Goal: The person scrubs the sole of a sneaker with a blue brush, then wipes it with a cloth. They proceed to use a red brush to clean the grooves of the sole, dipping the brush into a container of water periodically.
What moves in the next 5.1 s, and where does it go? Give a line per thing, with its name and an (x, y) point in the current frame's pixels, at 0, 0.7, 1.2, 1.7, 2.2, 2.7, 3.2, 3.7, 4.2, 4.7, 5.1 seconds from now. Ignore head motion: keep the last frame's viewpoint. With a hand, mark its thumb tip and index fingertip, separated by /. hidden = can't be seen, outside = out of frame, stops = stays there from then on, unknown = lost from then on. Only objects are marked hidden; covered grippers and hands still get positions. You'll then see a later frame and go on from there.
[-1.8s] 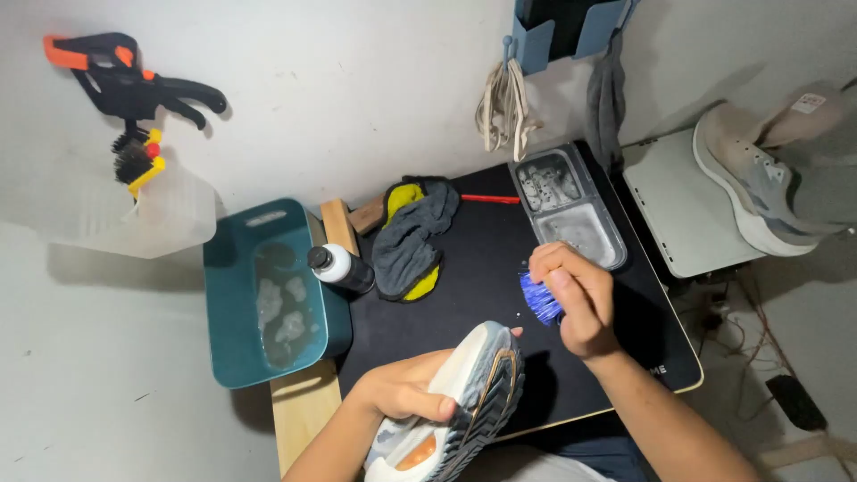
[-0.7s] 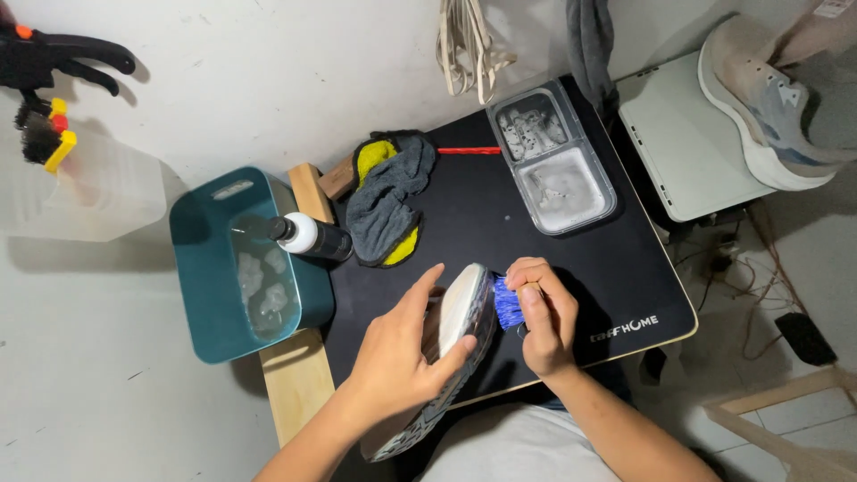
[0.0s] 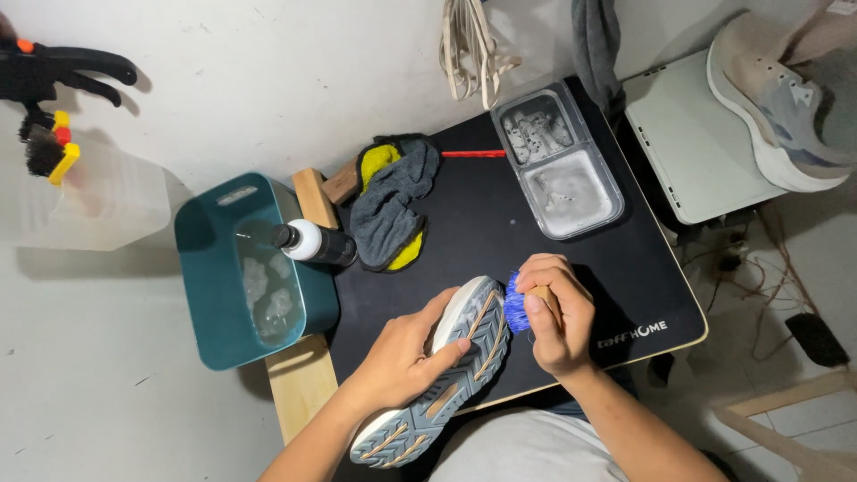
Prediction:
white sneaker with blue-gray and orange sole: (439, 372) (448, 376) (451, 367) (451, 365) (447, 368) (453, 362) (455, 365) (453, 367) (450, 367) (435, 377) (437, 376)
wooden brush with blue bristles: (529, 303) (548, 287) (561, 292) (549, 290) (485, 354) (582, 284) (574, 266) (570, 264) (561, 296) (474, 369) (505, 328)
left hand: (465, 341)/(469, 293) (476, 367)/(467, 296) (486, 359)/(468, 282) (482, 351)/(467, 284) (471, 368)/(467, 285) (479, 348)/(469, 282) (483, 352)/(472, 284) (482, 355)/(469, 285) (481, 355)/(470, 285) (437, 385)/(467, 291) (460, 388)/(458, 302)
right hand: (531, 297)/(520, 296) (594, 253)/(551, 276) (607, 266)/(563, 281) (578, 272)/(544, 280) (454, 381)/(466, 352) (561, 268)/(558, 246) (537, 257)/(553, 235) (532, 256)/(552, 234) (520, 286)/(537, 277) (438, 400)/(456, 362) (469, 346)/(482, 324)

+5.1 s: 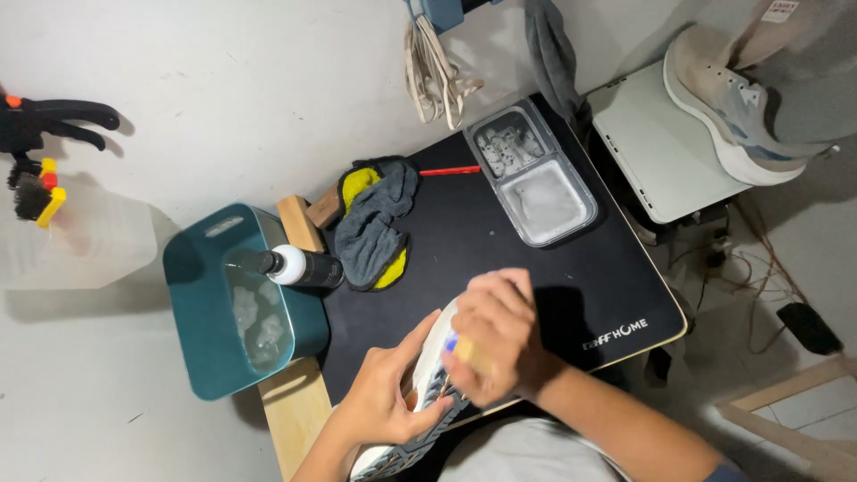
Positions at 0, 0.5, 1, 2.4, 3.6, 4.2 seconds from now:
white sneaker with blue-gray and orange sole: (423, 388) (415, 389) (407, 402) (412, 398) (413, 400) (402, 399)
wooden brush with blue bristles: (479, 335) (435, 402) (466, 320) (532, 337) (478, 306) (432, 399)
left hand: (447, 399)/(440, 314) (434, 406)/(430, 318) (439, 409)/(419, 326) (429, 412)/(405, 323) (431, 412)/(405, 324) (410, 411)/(408, 322)
right hand: (445, 354)/(458, 332) (392, 442)/(417, 411) (429, 322)/(444, 312) (553, 358)/(531, 322) (492, 289)/(469, 300) (400, 444)/(413, 401)

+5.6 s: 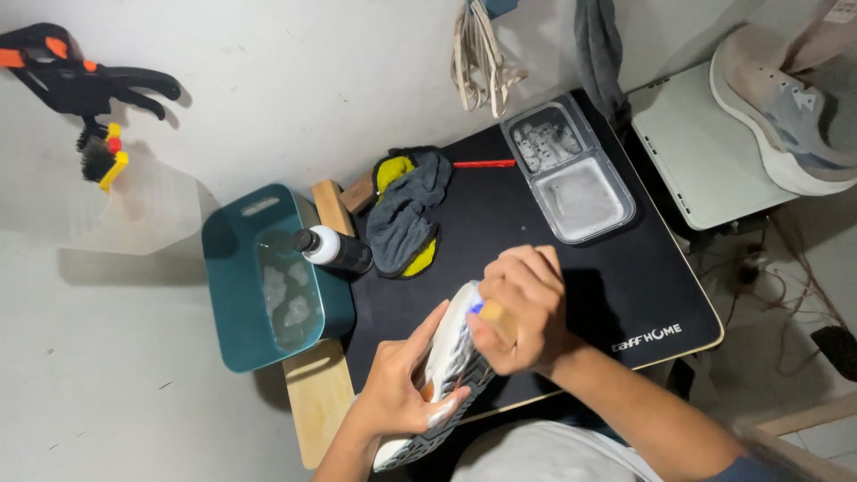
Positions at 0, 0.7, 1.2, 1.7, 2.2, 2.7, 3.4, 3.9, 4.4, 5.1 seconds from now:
wooden brush with blue bristles: (501, 305) (455, 392) (487, 325) (488, 330) (457, 392) (481, 344) (485, 350) (485, 379) (488, 366) (474, 366)
left hand: (466, 388)/(446, 303) (458, 396)/(446, 306) (463, 386)/(439, 304) (465, 392)/(441, 308) (445, 387)/(441, 307) (458, 383)/(435, 299) (448, 388)/(430, 302) (441, 386)/(421, 298) (441, 382)/(416, 294) (443, 379)/(419, 292)
right hand: (472, 318)/(486, 301) (413, 443)/(445, 411) (458, 347)/(474, 315) (464, 362)/(475, 325) (423, 439)/(442, 406) (452, 375)/(467, 343) (469, 399)/(470, 356) (466, 425)/(467, 394) (471, 404)/(475, 379) (466, 416)/(472, 383)

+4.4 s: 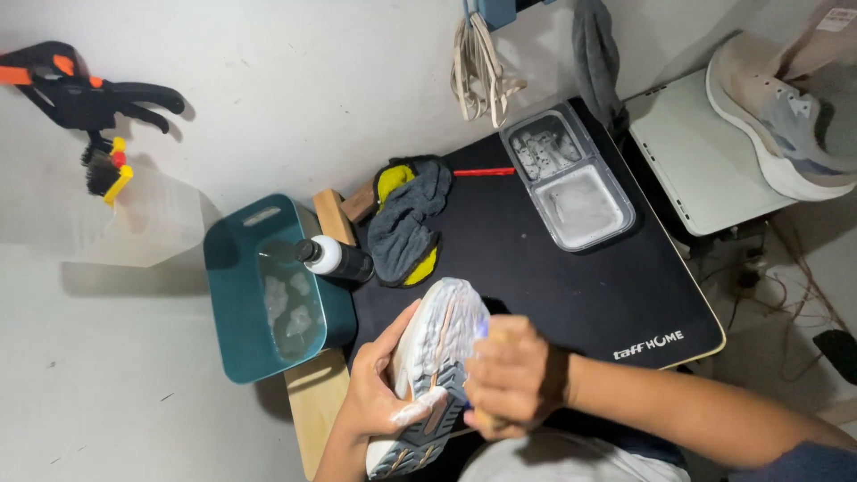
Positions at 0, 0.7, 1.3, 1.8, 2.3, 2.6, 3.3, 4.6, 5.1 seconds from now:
wooden brush with blue bristles: (490, 375) (476, 375) (462, 325) (456, 392) (457, 383) (454, 381) (496, 314) (452, 406) (434, 400)
left hand: (443, 391)/(417, 302) (445, 387)/(420, 300) (446, 391)/(424, 303) (443, 398)/(423, 308) (435, 391)/(428, 305) (453, 403)/(430, 307) (447, 391)/(421, 305) (426, 398)/(423, 305) (432, 393)/(422, 304)
right hand: (474, 413)/(477, 388) (468, 425)/(475, 392) (434, 355)/(449, 319) (441, 449)/(448, 409) (428, 442)/(446, 396) (416, 433)/(433, 392) (472, 344)/(483, 311) (432, 468)/(440, 425) (418, 435)/(429, 384)

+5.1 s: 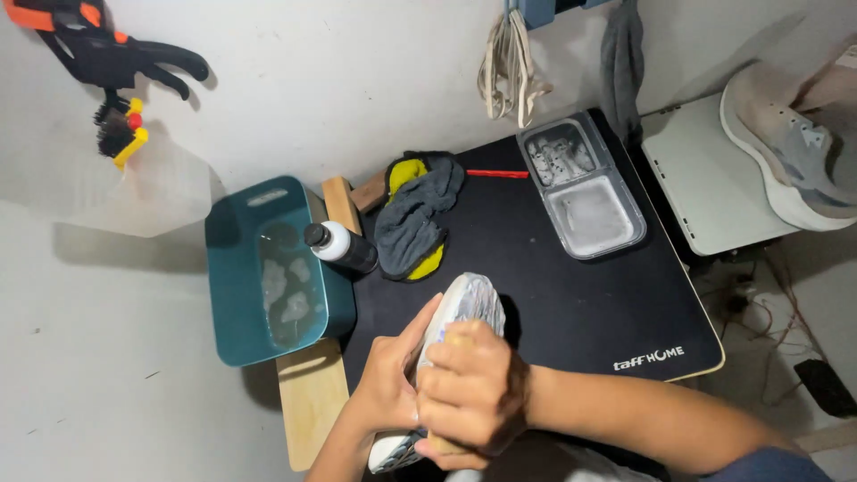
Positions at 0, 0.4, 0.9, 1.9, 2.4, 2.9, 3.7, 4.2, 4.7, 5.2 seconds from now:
white sneaker with blue-gray and orange sole: (437, 374) (430, 366) (439, 373) (446, 372) (447, 372) (424, 358) (430, 363) (433, 364) (429, 369) (419, 378)
wooden brush with blue bristles: (453, 388) (476, 331) (484, 388) (541, 347) (541, 321) (551, 304) (503, 313) (489, 362) (501, 339) (493, 342)
left hand: (439, 383)/(435, 293) (443, 380)/(429, 290) (448, 384)/(433, 294) (474, 417)/(456, 364) (480, 413)/(461, 349) (430, 366)/(426, 268) (454, 315)/(461, 278) (453, 316)/(461, 277) (454, 325)/(459, 282) (348, 403)/(357, 362)
right hand: (437, 423)/(444, 372) (456, 366)/(462, 331) (464, 448)/(464, 404) (526, 391)/(529, 349) (510, 339)/(519, 315) (543, 295)/(541, 298) (474, 312)/(493, 306) (462, 381)/(474, 358) (468, 345)/(490, 332) (465, 343)/(491, 336)

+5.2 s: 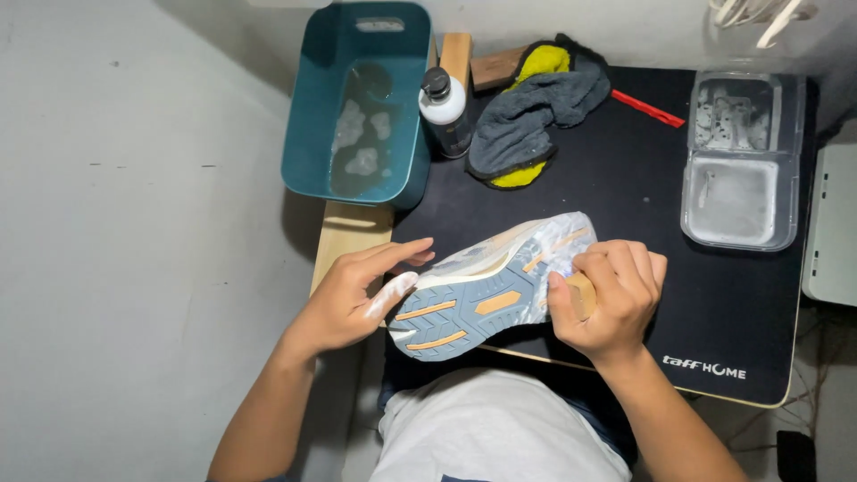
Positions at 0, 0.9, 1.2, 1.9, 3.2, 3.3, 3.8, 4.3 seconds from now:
white sneaker with blue-gray and orange sole: (490, 287) (494, 282) (485, 282) (483, 272) (485, 283) (489, 287) (502, 292) (548, 293)
wooden brush with blue bristles: (578, 287) (596, 290) (648, 277) (540, 310) (650, 268) (648, 275) (638, 286) (696, 310)
left hand: (409, 278)/(431, 244) (511, 331)/(515, 238) (490, 334)/(502, 245) (503, 314)/(484, 253) (515, 338)/(491, 257) (517, 340)/(515, 236) (539, 300)/(533, 235) (568, 336)/(555, 272)
right hand: (550, 274)/(576, 279) (578, 273)/(593, 273) (651, 259)/(641, 279) (504, 301)/(533, 298) (695, 252)/(651, 251) (691, 263)/(648, 259) (670, 269)/(636, 272) (716, 316)/(677, 300)

